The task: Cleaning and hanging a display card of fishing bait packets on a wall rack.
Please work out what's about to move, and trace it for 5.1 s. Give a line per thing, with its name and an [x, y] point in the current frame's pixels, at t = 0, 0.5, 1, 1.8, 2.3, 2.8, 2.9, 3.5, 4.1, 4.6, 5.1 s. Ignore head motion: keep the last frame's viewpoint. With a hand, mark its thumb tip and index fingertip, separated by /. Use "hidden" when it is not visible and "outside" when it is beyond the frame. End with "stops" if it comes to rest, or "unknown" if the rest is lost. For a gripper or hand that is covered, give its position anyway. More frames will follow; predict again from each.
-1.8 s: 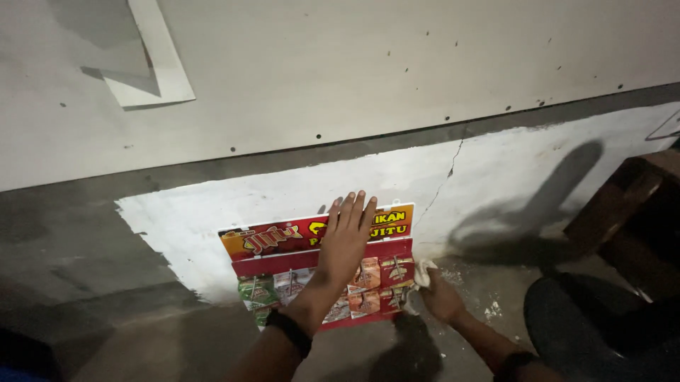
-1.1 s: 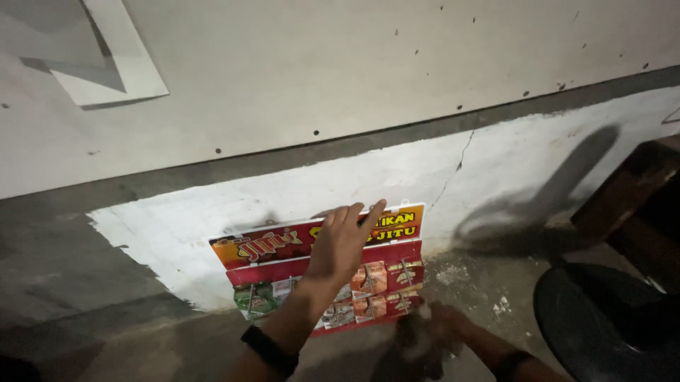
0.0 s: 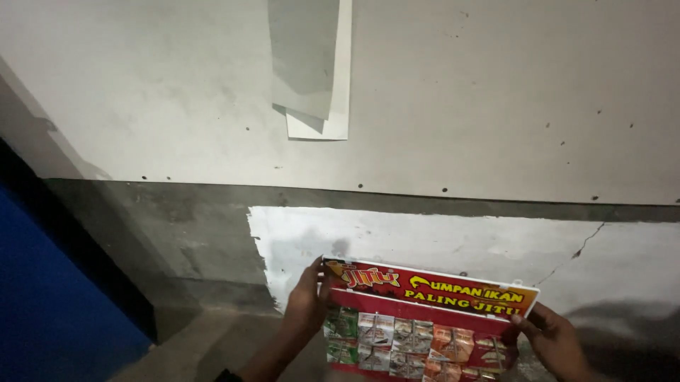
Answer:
red display card of bait packets: [420, 327] [423, 322] [411, 322] [417, 310] [413, 308] [416, 308] [414, 306] [415, 304] [410, 309] [409, 300] [413, 294]
left hand: [333, 281]/[321, 256] [327, 272]/[321, 247] [322, 273]/[319, 247] [334, 273]/[326, 253] [332, 257]/[336, 256] [331, 260]/[326, 249] [332, 261]/[326, 248] [330, 256]/[333, 257] [326, 257]/[326, 258] [327, 253]/[330, 252] [334, 251]/[339, 252]
right hand: [514, 318]/[511, 311] [532, 309]/[548, 294] [516, 298]/[523, 284] [522, 299]/[522, 300] [517, 297]/[516, 296] [518, 296]/[517, 295] [517, 296]/[515, 295] [518, 298]/[516, 297] [510, 297]/[509, 294] [507, 288]/[505, 285] [507, 284]/[508, 279]

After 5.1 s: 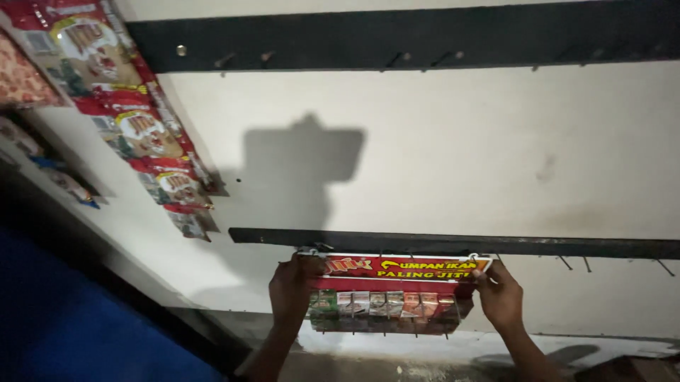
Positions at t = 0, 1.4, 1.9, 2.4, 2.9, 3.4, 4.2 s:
left hand: [305, 264]/[310, 264] [310, 256]/[306, 257] [305, 256]/[298, 251] [371, 346]/[358, 343] outside unknown
right hand: [476, 271]/[477, 266] [490, 263]/[494, 257] [488, 266]/[492, 264] [497, 361]/[493, 345] outside unknown

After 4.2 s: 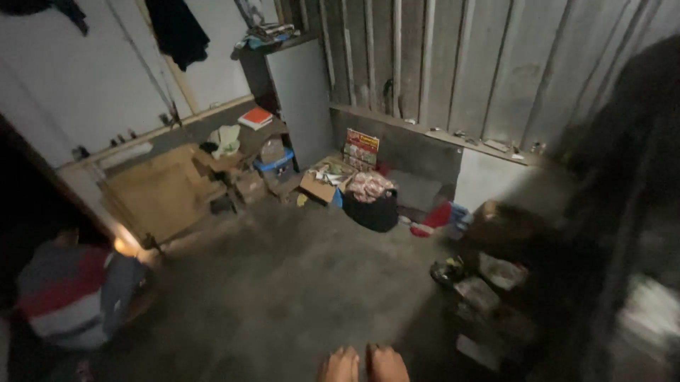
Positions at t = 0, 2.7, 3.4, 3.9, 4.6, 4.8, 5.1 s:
red display card of bait packets: [361, 151] [359, 136] [366, 124] [338, 91] [340, 81] [333, 84] [311, 91]
left hand: [353, 359]/[351, 361] [351, 141]/[351, 141] [372, 124]/[373, 130] [361, 108]/[360, 114] [358, 92]/[359, 93] [361, 99]/[361, 100] [354, 112]/[355, 113]
right hand: [374, 363]/[372, 355] [390, 169]/[391, 164] [400, 166]/[403, 168] [353, 143]/[357, 147] [361, 115]/[368, 113] [345, 118]/[346, 123] [302, 134]/[308, 133]

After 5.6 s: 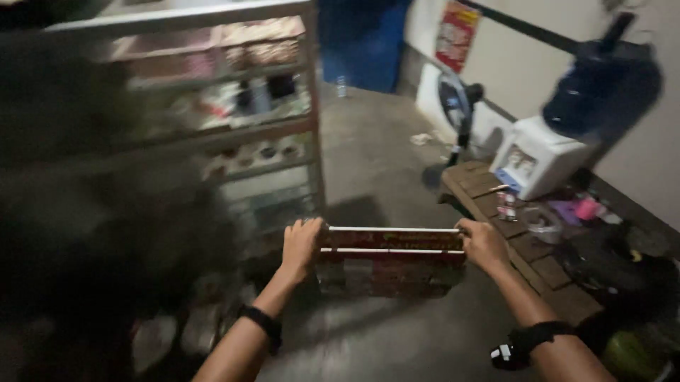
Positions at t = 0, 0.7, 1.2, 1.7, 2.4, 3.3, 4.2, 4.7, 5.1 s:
red display card of bait packets: [390, 262] [433, 144] [420, 95] [401, 69] [411, 58] [429, 74] [434, 99] stops
left hand: [319, 235]/[321, 228] [393, 129]/[393, 119] [393, 68]/[390, 71] [384, 50]/[384, 52] [406, 40]/[407, 41] [428, 60]/[431, 62] [435, 82]/[439, 80] stops
right hand: [465, 235]/[460, 227] [485, 136]/[488, 134] [455, 87]/[456, 87] [422, 67]/[423, 68] [427, 74]/[429, 75] [443, 87]/[445, 87] [454, 106]/[455, 106] [450, 104]/[454, 101] [446, 109]/[450, 109]

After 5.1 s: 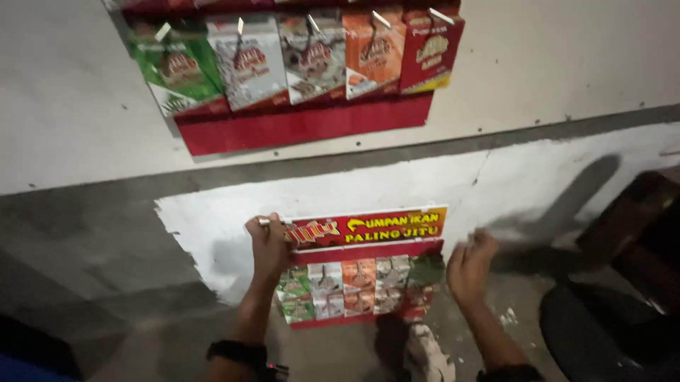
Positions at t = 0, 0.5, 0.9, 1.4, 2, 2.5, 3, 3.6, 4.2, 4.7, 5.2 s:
off-white cleaning cloth: [428, 352] [417, 334] [343, 314] [332, 238] [379, 240] [345, 244] [379, 253] [369, 254] [375, 258] [398, 246] [405, 247]
left hand: [276, 217]/[269, 220] [275, 210]/[272, 214] [279, 211]/[282, 213] [272, 212]/[285, 215] [297, 226]/[300, 204] [314, 240]/[323, 211] [307, 245]/[322, 212] [309, 241]/[320, 212] [306, 242]/[320, 214] [306, 245]/[320, 216] [303, 247]/[318, 216]
right hand: [458, 245]/[474, 231] [409, 359]/[403, 334] [357, 312]/[353, 277] [340, 252]/[326, 234] [394, 249]/[384, 222] [349, 261]/[350, 237] [390, 262]/[382, 241] [381, 275]/[367, 247] [394, 276]/[374, 249] [403, 262]/[412, 234] [411, 252]/[425, 241]

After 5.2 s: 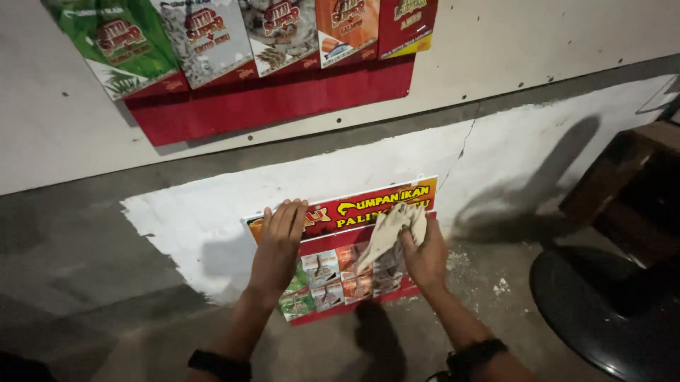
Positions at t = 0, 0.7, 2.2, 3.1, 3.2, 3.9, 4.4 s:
off-white cleaning cloth: [395, 228] [390, 239] [405, 247] [406, 249] [404, 241] [386, 249] [400, 244]
right hand: [403, 232]/[416, 220] [389, 249]/[411, 221] [399, 264]/[415, 235] [408, 269]/[406, 242] [397, 271]/[405, 242] [388, 264]/[389, 250] [410, 261]/[408, 228]

